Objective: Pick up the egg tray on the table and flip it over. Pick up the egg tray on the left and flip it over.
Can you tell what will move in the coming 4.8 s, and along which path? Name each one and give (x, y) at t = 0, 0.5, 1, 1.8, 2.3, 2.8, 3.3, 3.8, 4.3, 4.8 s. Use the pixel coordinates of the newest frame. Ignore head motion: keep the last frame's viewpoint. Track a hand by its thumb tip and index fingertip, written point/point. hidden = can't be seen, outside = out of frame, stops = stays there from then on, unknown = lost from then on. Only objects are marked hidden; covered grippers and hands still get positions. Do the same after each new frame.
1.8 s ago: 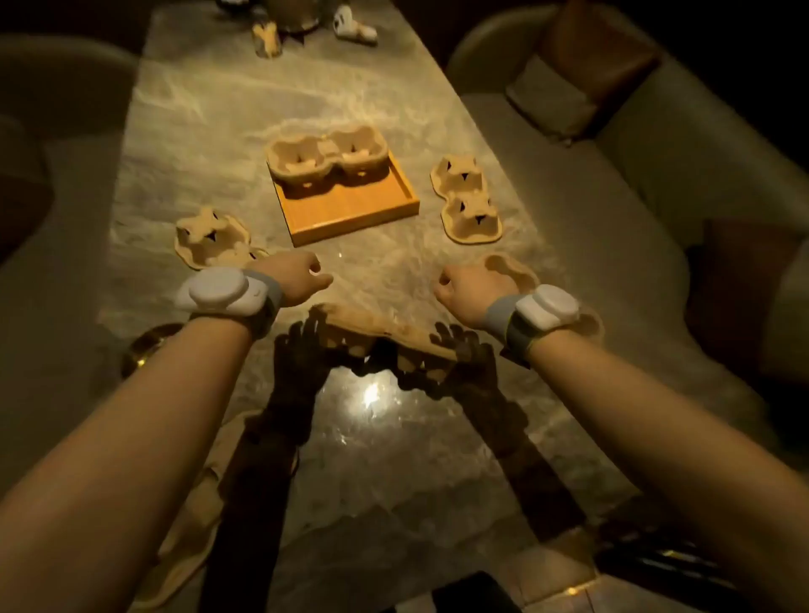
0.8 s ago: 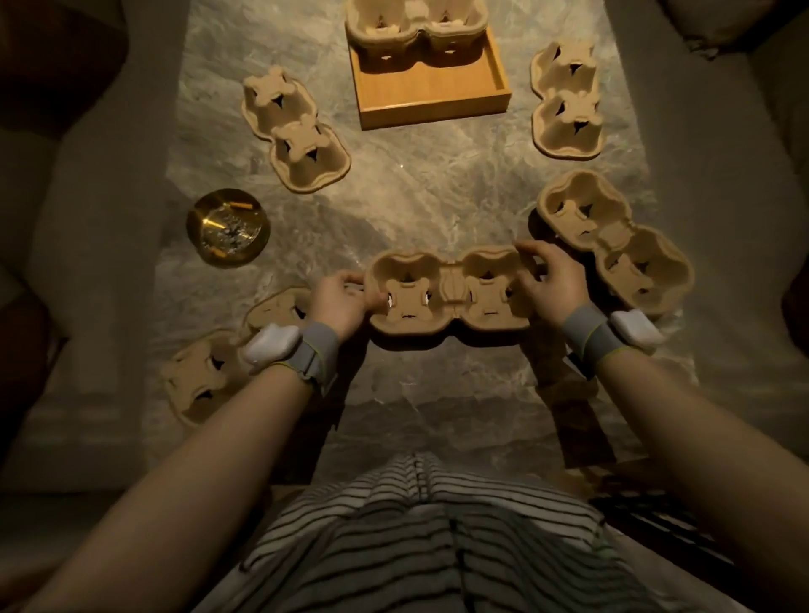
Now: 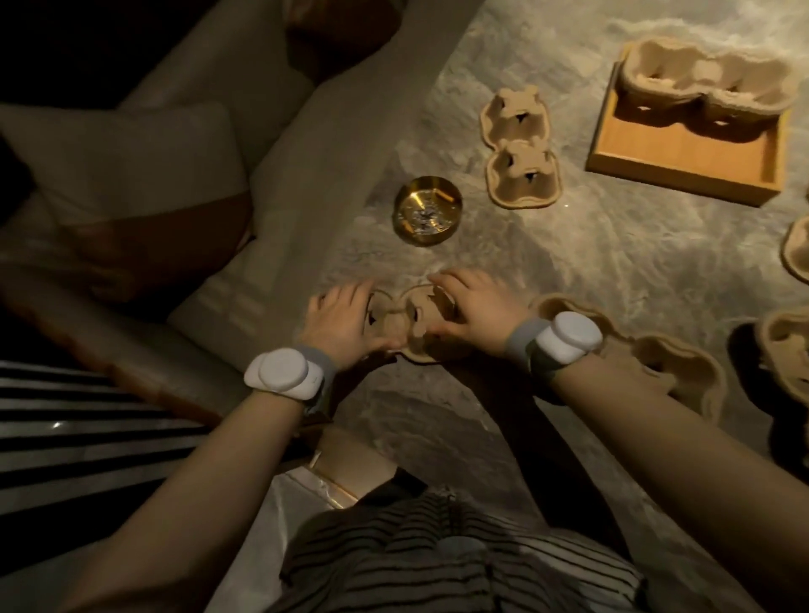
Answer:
brown pulp two-cup tray: (398, 322) (391, 328) (415, 289) (624, 344) (606, 362) (593, 374) stops
brown pulp two-cup tray: (520, 148) (520, 148) (520, 148) (520, 148) (520, 148) (520, 148) (524, 141) (523, 148) (553, 88) (611, 136)
left hand: (400, 338)/(373, 276) (372, 371)/(363, 291) (334, 280)/(343, 251) (551, 295)/(539, 286) (548, 307)/(531, 300) (538, 225)/(522, 219) (512, 135)/(491, 125) (533, 154)/(502, 160) (527, 87)/(534, 101) (506, 164)/(526, 142)
right hand: (429, 325)/(427, 272) (424, 349)/(406, 288) (477, 215)/(455, 226) (732, 353)/(741, 330) (703, 375)/(721, 351) (677, 280)/(685, 263) (564, 140)/(571, 137) (542, 141)/(557, 154) (544, 153)/(560, 127) (671, 156)/(676, 139)

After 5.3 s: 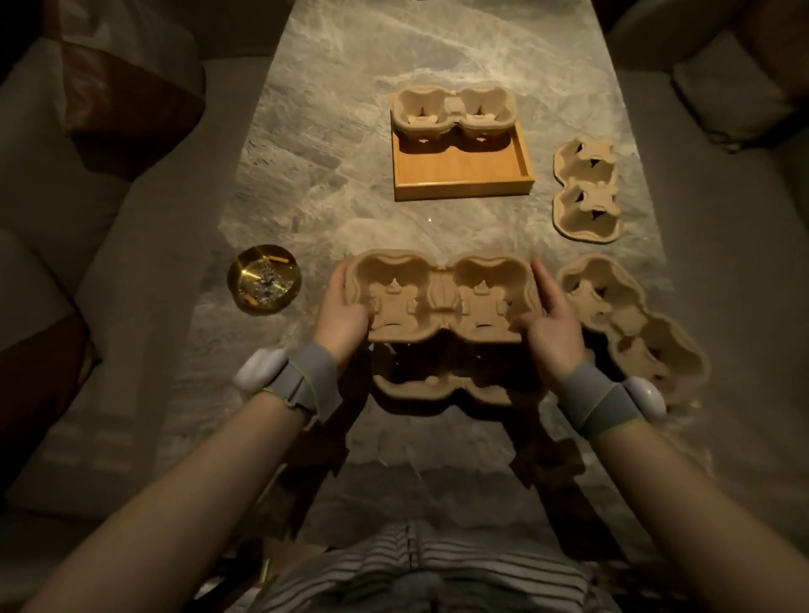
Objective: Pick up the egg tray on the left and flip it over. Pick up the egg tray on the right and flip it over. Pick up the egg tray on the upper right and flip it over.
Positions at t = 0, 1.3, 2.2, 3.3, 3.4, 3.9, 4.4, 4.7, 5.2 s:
brown pulp two-cup tray: (442, 298) (602, 339) (602, 339) hidden hidden hidden hidden hidden hidden
brown pulp two-cup tray: (631, 325) (605, 327) (538, 301) (477, 366) stops
brown pulp two-cup tray: (587, 188) (587, 188) (587, 188) (587, 188) (587, 188) (587, 187) (584, 198) (597, 204) (502, 253)
left hand: (369, 316)/(356, 261) (577, 284)/(559, 263) (483, 281)/(474, 233) (403, 308)/(379, 303) (429, 285)/(405, 276) (589, 201)/(547, 206) (592, 205)/(562, 218) (567, 199)/(556, 218) (458, 231)/(459, 219)
right hand: (519, 318)/(534, 260) (677, 365)/(705, 345) (638, 302)/(630, 280) (551, 300)/(542, 294) (574, 280)/(568, 275) (614, 203)/(626, 212) (603, 203)/(601, 217) (598, 226)/(618, 220) (559, 300)/(553, 276)

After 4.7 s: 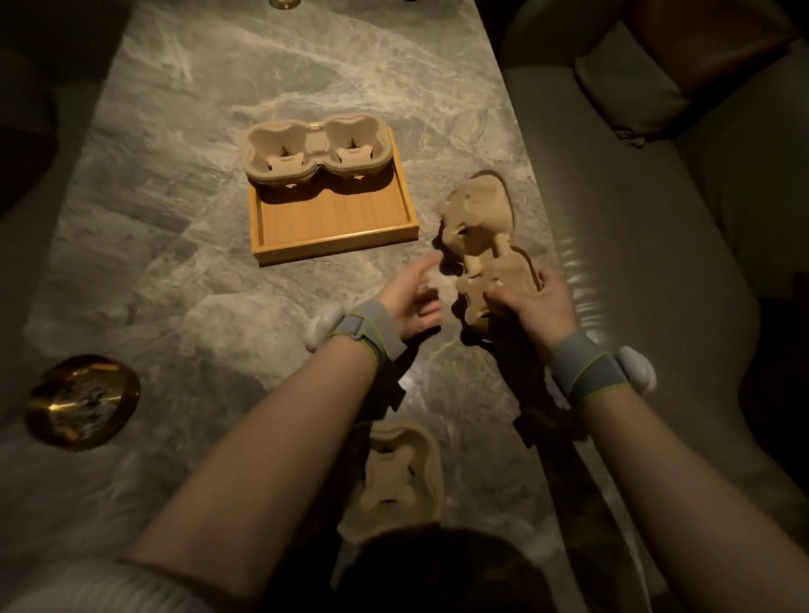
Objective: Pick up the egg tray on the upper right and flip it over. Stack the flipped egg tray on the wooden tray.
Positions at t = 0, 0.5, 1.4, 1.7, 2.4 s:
brown pulp two-cup tray: (487, 253) (371, 345) (334, 483) (338, 477) (307, 178)
left hand: (446, 258)/(444, 273) (308, 326)/(315, 303) (245, 514)/(219, 451) (253, 511)/(252, 470) (214, 203)/(215, 178)
right hand: (484, 286)/(509, 273) (438, 400)/(427, 372) (379, 547)/(388, 509) (416, 465)/(438, 424) (385, 172)/(384, 171)

